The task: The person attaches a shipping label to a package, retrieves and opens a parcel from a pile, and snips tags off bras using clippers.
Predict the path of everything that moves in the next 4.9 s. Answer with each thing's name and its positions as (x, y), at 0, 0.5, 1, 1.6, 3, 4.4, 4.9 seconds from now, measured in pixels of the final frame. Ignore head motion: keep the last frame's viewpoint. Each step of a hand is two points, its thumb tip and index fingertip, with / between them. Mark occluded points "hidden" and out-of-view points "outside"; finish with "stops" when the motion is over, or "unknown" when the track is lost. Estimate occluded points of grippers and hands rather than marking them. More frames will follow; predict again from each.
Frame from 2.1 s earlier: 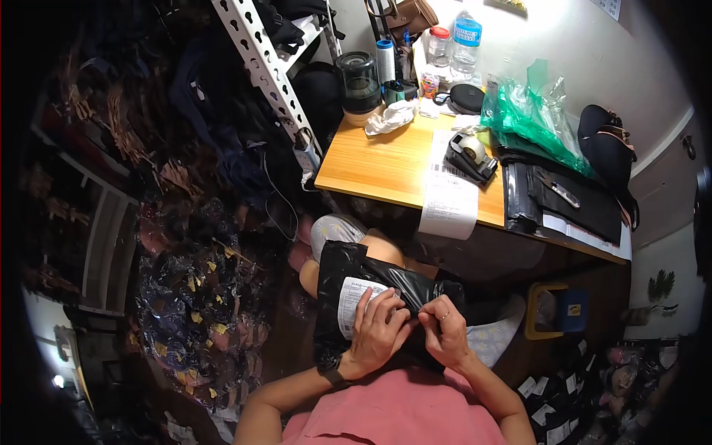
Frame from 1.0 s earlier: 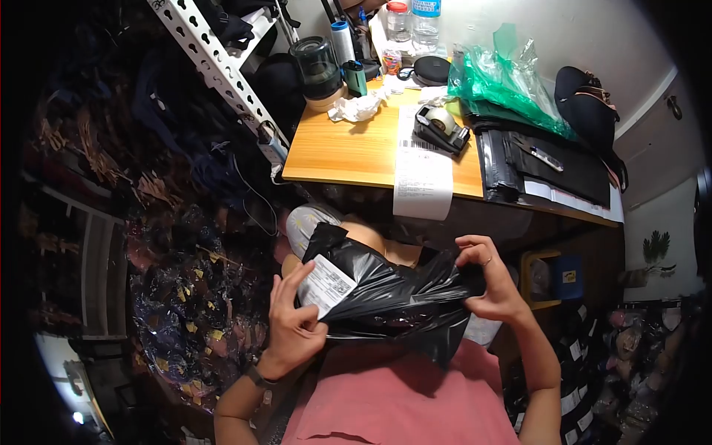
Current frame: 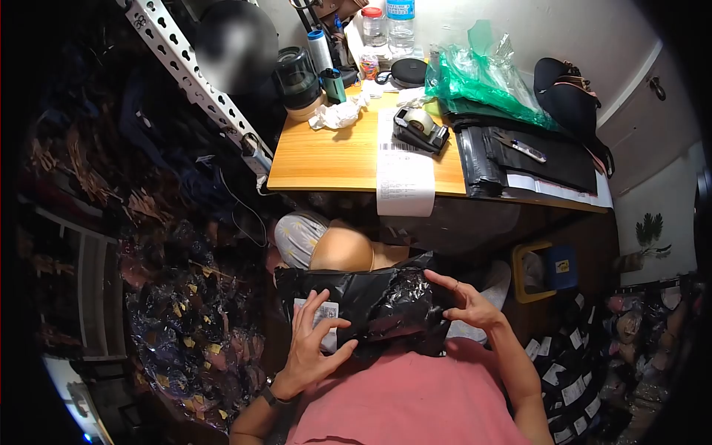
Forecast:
black plastic parcel with white label: (367, 309) (364, 317) (331, 348) (355, 298) (301, 271) (272, 298) (272, 298)
left hand: (351, 345)/(344, 326) (318, 320)/(310, 299) (244, 303)/(255, 316) (301, 310)/(308, 306) (310, 264)/(291, 257) (307, 274)/(306, 264) unknown
right hand: (447, 319)/(427, 274) (428, 322)/(418, 282) (409, 296)/(398, 293) (418, 257)/(407, 261) (355, 234)/(356, 222) unknown

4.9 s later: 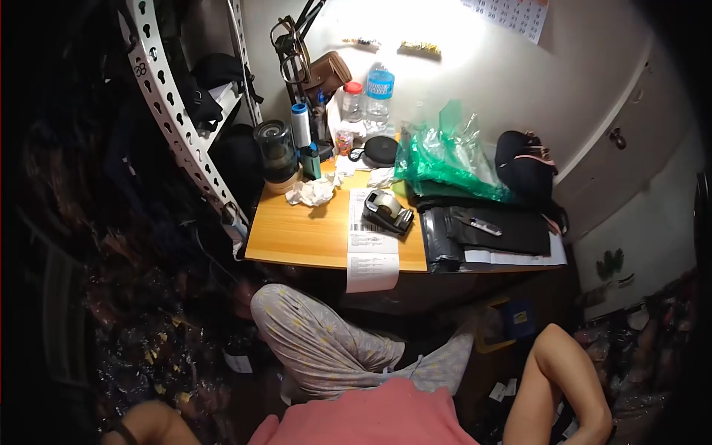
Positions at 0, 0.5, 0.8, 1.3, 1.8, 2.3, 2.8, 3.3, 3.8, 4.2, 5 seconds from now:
black bra: (525, 169) (525, 169) (520, 155) (530, 156) (493, 152) (580, 166) (404, 355) (369, 344) (389, 348) (355, 358) (352, 339)
small thread clippers: (481, 225) (481, 225) (481, 225) (481, 225) (481, 225) (481, 225) (481, 225) (462, 255) (446, 350) (401, 349) (330, 340)

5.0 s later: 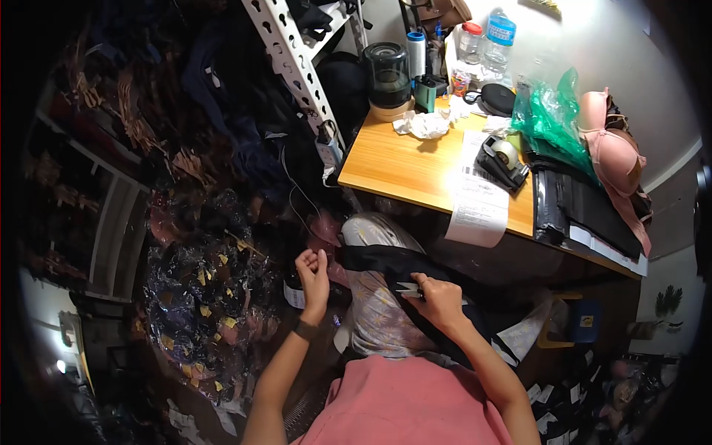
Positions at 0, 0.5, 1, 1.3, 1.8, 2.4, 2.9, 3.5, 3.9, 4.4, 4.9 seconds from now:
black bra: (434, 295) (428, 289) (427, 287) (425, 282) (421, 293) (439, 297) (420, 317) (438, 311) (421, 305) stops
small thread clippers: (409, 290) (385, 295) (381, 282) (393, 288) (417, 285) (434, 289) (505, 305) (505, 371) (501, 299) (508, 304) (529, 322)
left hand: (321, 253)/(312, 251) (349, 274)/(350, 267) (327, 263)/(325, 261) (324, 275)/(325, 288) (382, 269)/(380, 260) (410, 297)/(410, 291) (294, 258)/(286, 248) (434, 261)/(427, 283) (462, 309)/(453, 286) (462, 317)/(465, 307) (464, 326)/(467, 311)
right hand: (408, 296)/(417, 277) (388, 298)/(380, 268) (376, 290)/(381, 264) (395, 297)/(401, 272) (419, 295)/(423, 269) (439, 301)/(444, 278) (490, 302)/(492, 300) (488, 386)/(489, 381) (482, 296)/(480, 314) (496, 293)/(500, 293) (508, 305)/(511, 304)

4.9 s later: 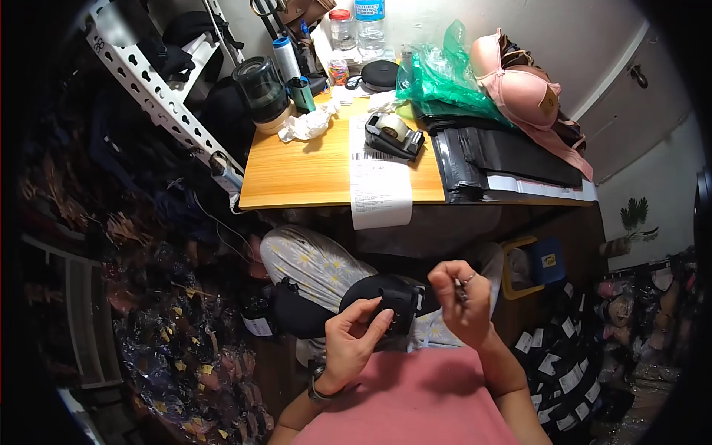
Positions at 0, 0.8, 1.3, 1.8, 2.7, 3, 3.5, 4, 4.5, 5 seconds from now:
small thread clippers: (459, 293) (444, 291) (441, 303) (416, 307) (408, 306) (407, 305) (408, 304) (427, 306) (414, 315) (412, 314)
left hand: (389, 314)/(388, 299) (387, 308)/(387, 307) (388, 313)/(374, 317) (384, 312)/(382, 294) (386, 309)/(374, 305) (385, 311)/(382, 297) (386, 312)/(384, 296) (394, 326)/(389, 315) (389, 321)/(379, 310) (393, 324)/(385, 313)
right hand: (428, 282)/(431, 280) (412, 303)/(407, 309) (410, 307)/(407, 298) (412, 318)/(416, 293) (418, 315)/(419, 295) (417, 315)/(420, 295) (417, 315)/(420, 295) (439, 313)/(432, 299) (417, 328)/(420, 305) (420, 320)/(422, 302)

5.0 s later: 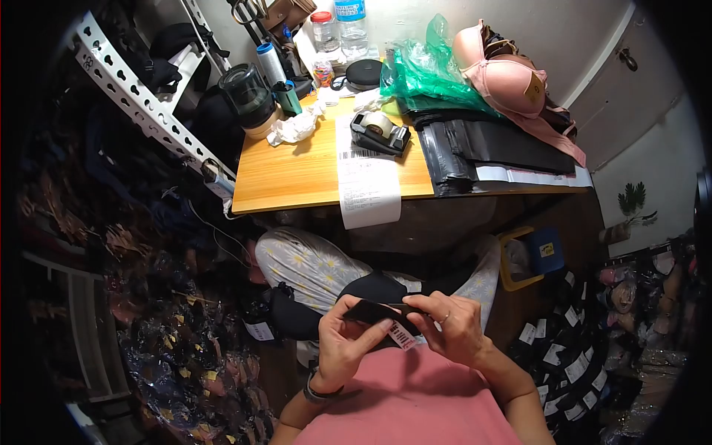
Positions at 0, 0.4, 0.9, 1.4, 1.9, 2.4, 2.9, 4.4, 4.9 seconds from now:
black bra: (337, 303) (339, 303) (338, 302) (336, 305) (338, 312) (338, 315) (335, 318) (338, 310) (337, 309)
small thread clippers: (403, 308) (406, 313) (403, 315) (438, 297) (413, 304) (415, 302) (429, 290) (409, 309) (405, 309)
left hand: (384, 319)/(375, 308) (380, 323)/(375, 315) (384, 329)/(387, 319) (392, 321)/(393, 309) (382, 309)/(388, 321) (390, 307)/(397, 311) (394, 299)/(398, 302) (391, 317)/(388, 306) (379, 322)/(381, 312)
right hand: (411, 314)/(412, 296) (419, 325)/(414, 305) (416, 326)/(412, 306) (405, 313)/(416, 315) (421, 310)/(408, 298) (421, 309)/(420, 295) (417, 307)/(418, 285) (409, 316)/(412, 298) (408, 320)/(412, 299)

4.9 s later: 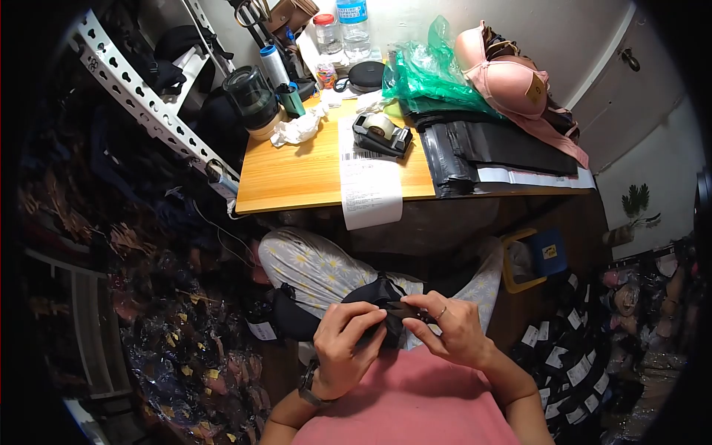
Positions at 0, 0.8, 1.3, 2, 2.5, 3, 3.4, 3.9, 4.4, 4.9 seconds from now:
black bra: (337, 308) (366, 307) (382, 324) (392, 322) (389, 322) (406, 317) (403, 318) (407, 314) (410, 315) (414, 309)
small thread clippers: (405, 309) (585, 270) (537, 262) (460, 293) (384, 316) (445, 306) (434, 301) (465, 301) (458, 288) (508, 280)
left hand: (378, 321)/(380, 312) (235, 340)/(249, 322) (221, 302)/(223, 300) (378, 304)/(371, 304) (371, 301)/(367, 304) (436, 280)/(429, 284) (430, 279)/(426, 287) (429, 273)/(427, 281) (431, 278)/(429, 288) (429, 280)/(427, 285)
right hand: (408, 320)/(411, 299) (602, 244)/(596, 234) (521, 260)/(521, 264) (420, 304)/(420, 295) (387, 319)/(392, 312) (439, 312)/(445, 297) (428, 298)/(429, 291) (459, 300)/(454, 289) (436, 292)/(436, 293) (497, 272)/(495, 272)

